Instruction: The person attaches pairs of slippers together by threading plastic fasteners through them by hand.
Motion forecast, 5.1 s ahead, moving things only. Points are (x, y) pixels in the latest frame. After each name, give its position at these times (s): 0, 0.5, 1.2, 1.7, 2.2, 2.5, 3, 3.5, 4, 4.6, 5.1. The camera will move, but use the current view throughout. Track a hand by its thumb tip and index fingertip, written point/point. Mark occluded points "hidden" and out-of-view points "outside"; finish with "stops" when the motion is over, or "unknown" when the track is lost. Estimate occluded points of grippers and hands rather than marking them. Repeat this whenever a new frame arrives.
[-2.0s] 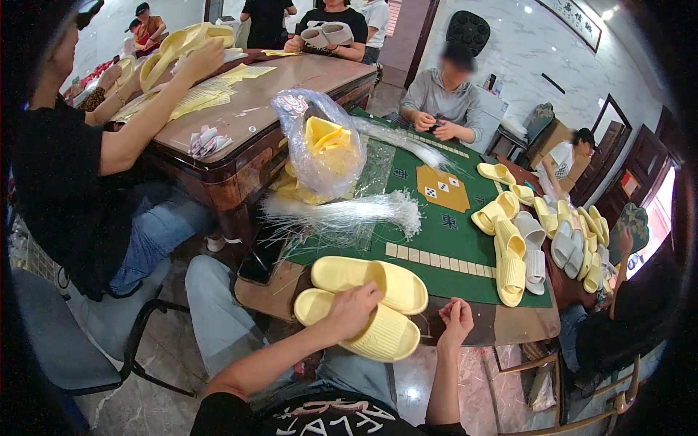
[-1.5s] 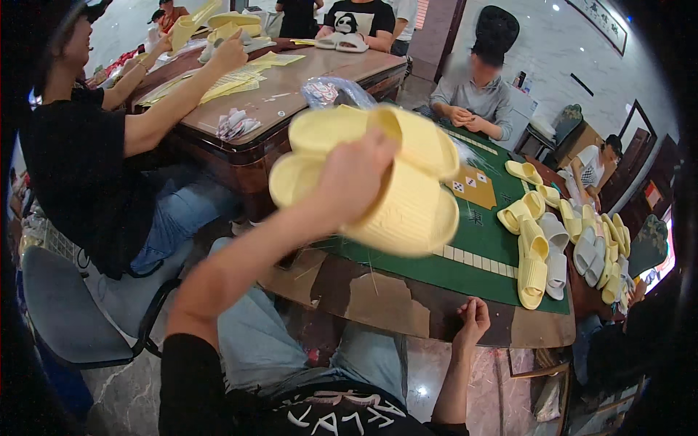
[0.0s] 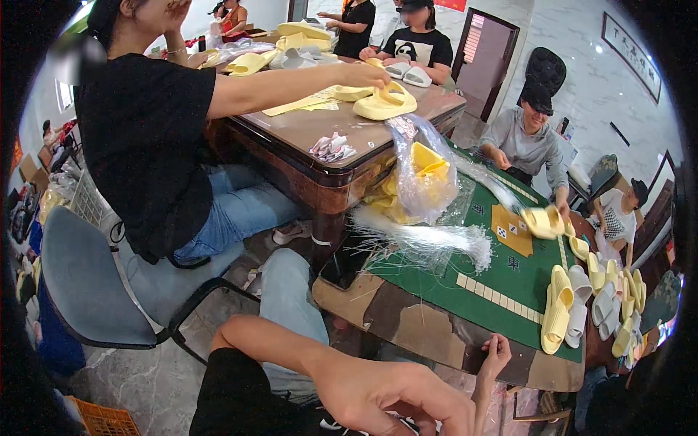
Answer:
yellow slipper: (555, 318) (555, 318) (555, 318) (555, 318) (553, 323) (550, 320) (496, 324) (480, 305) (441, 298) stops
yellow slipper: (560, 294) (560, 294) (560, 294) (560, 294) (560, 294) (549, 296) (454, 323) (421, 330) (412, 332) (418, 324) (418, 324)
thin clear plastic fastener: hidden hidden hidden (416, 304) (418, 305) (415, 304) hidden hidden hidden hidden (465, 316)
left hand: outside outside (490, 369)/(490, 386) (414, 328)/(422, 329) (414, 331)/(423, 332) (415, 334)/(426, 333) (442, 366)/(455, 347) (435, 343)/(425, 333) (430, 335)/(431, 316) (447, 309)/(459, 291) (425, 314)/(435, 308)
right hand: (496, 336)/(491, 336) (496, 335)/(491, 335) (493, 338)/(489, 337) (521, 346)/(514, 342) (546, 352)/(555, 351) (561, 350)/(565, 350) (526, 323)/(525, 317) (520, 322)/(517, 317) (483, 300)/(488, 296) (485, 311)/(486, 312) (477, 317)/(475, 318)

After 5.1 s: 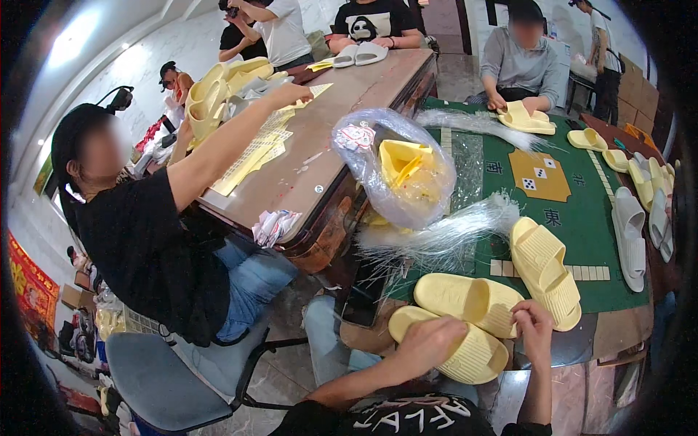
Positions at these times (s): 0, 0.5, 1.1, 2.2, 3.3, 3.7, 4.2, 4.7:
thin clear plastic fastener: (504, 314) (504, 309) (502, 311) (458, 338) (474, 343) (503, 322) (504, 325) (502, 314)
left hand: (452, 334)/(462, 325) (478, 310)/(482, 309) (483, 308)/(492, 302) (416, 315)/(417, 321) (457, 341)/(463, 336) (485, 318)/(497, 308) (506, 313)/(503, 314) (503, 307)/(499, 309)
right hand: (518, 312)/(515, 313) (517, 306)/(511, 313) (515, 315)/(516, 318) (512, 352)/(504, 350) (494, 351)/(492, 351) (507, 334)/(510, 331) (506, 333)/(509, 331) (503, 327)/(503, 324)

